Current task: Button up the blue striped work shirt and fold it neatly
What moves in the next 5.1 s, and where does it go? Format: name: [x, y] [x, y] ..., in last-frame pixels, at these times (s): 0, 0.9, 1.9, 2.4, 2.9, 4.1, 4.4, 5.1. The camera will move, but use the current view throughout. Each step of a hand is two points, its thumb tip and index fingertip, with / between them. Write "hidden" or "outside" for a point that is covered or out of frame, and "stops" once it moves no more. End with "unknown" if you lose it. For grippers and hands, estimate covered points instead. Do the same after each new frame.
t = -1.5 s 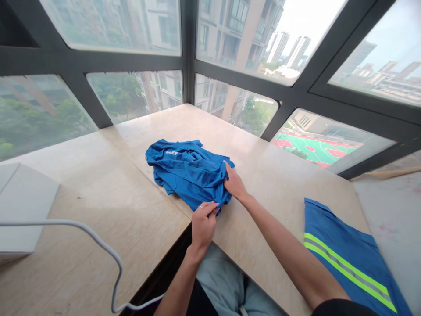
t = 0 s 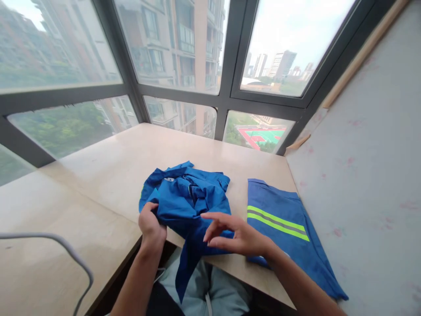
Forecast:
blue striped button-up work shirt: [189, 202] [178, 218] [184, 128] [203, 94] [196, 166] [199, 188] [195, 181] [192, 185]
left hand: [158, 201]/[157, 203] [167, 185]/[152, 168] outside/[125, 26] unknown
right hand: [211, 245]/[198, 216] [221, 207]/[215, 197] [300, 55]/[303, 61] unknown

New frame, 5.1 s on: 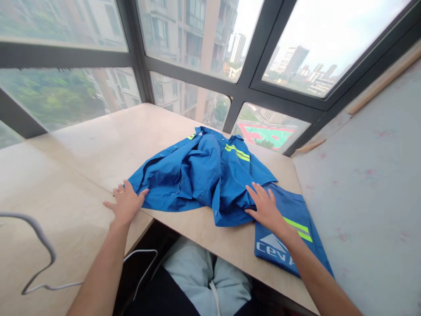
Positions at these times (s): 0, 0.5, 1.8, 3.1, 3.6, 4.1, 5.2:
blue striped button-up work shirt: [204, 177] [197, 175] [210, 184] [207, 177] [204, 182] [206, 184] [208, 170]
left hand: [143, 186]/[128, 181] [116, 172]/[109, 174] [182, 171]/[180, 178] [146, 127]/[146, 131] [136, 143]/[145, 150] unknown
right hand: [247, 206]/[243, 187] [238, 193]/[234, 191] [248, 185]/[251, 179] [269, 160]/[266, 158] [246, 160]/[247, 159] [256, 154]/[258, 150] [230, 143]/[230, 137]

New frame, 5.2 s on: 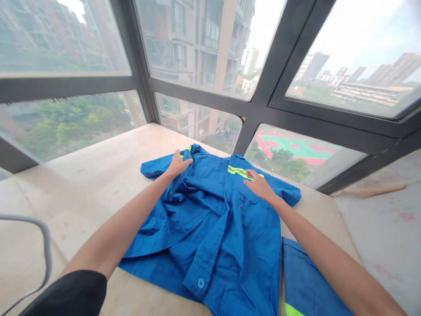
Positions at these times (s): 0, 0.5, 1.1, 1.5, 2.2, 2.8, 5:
blue striped button-up work shirt: [214, 215] [214, 215] [215, 221] [219, 225] [218, 221] [214, 228] [214, 233]
left hand: [190, 160]/[183, 151] [193, 243]/[188, 229] [163, 243]/[171, 242] outside [135, 264]/[135, 287] [100, 291]/[92, 274] [199, 277]/[209, 248]
right hand: [244, 181]/[243, 171] [218, 305]/[209, 268] outside outside [190, 255]/[199, 251] [221, 301]/[218, 282] [261, 263]/[252, 261]

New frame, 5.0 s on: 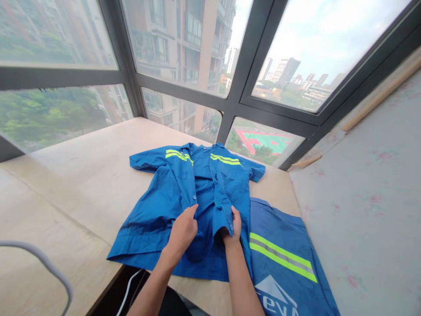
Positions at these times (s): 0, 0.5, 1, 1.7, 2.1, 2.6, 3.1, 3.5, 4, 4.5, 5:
blue striped button-up work shirt: [201, 202] [200, 203] [199, 204] [199, 201] [193, 210] [193, 210] [198, 211] [199, 210] [201, 211] [201, 211] [198, 213]
left hand: [190, 220]/[197, 204] [204, 239]/[194, 210] [160, 242]/[155, 227] [194, 259]/[194, 241] [195, 242]/[195, 225] [167, 270]/[173, 264] [175, 306]/[175, 282] [172, 307]/[170, 293] [192, 280]/[190, 284] [195, 280]/[190, 285] [196, 281]/[191, 287]

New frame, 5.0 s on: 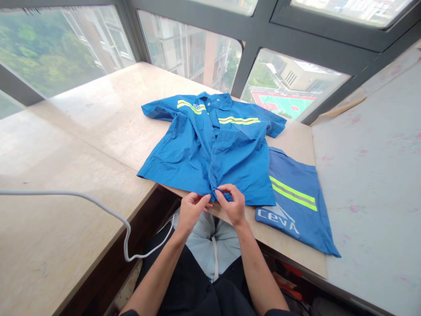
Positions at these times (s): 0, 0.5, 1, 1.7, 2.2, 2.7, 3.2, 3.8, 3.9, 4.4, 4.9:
left hand: [212, 195]/[208, 200] [209, 194]/[208, 198] [201, 194]/[204, 196] [208, 192]/[208, 189] [211, 188]/[211, 185] [209, 189]/[209, 189] [207, 191]/[208, 192] [206, 193]/[205, 193] [204, 193]/[203, 195] [165, 186]/[165, 186] [165, 134]/[162, 128]
right hand: [219, 191]/[219, 191] [214, 192]/[213, 187] [212, 190]/[209, 187] [210, 196]/[209, 182] [218, 187]/[213, 185] [216, 188]/[212, 186] [212, 191]/[209, 189] [211, 194]/[207, 190] [210, 196]/[207, 190] [221, 181]/[219, 174] [246, 149]/[245, 142]

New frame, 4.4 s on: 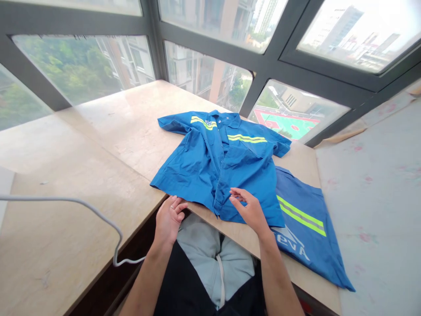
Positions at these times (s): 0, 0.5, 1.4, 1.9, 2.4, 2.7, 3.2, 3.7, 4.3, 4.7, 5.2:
blue striped button-up work shirt: [222, 165] [222, 165] [220, 162] [221, 164] [219, 160] [220, 165] [221, 163] [220, 158] [221, 159] [223, 158] [225, 156]
left hand: [178, 197]/[177, 197] [183, 148]/[180, 141] [197, 119]/[195, 120] [194, 124]/[192, 124] [187, 109]/[190, 111] [210, 116]/[213, 117] [215, 140]/[215, 141] [217, 141]/[219, 137] [201, 194]/[210, 195] [214, 173]/[215, 178] [224, 169]/[222, 172]
right hand: [232, 198]/[230, 190] [255, 166]/[254, 160] [250, 149]/[243, 144] [231, 137]/[233, 133] [244, 125]/[242, 124] [243, 128]/[239, 124] [230, 141]/[227, 144] [232, 143]/[224, 138] [227, 167]/[222, 170] [227, 174]/[221, 175] [232, 173]/[226, 173]

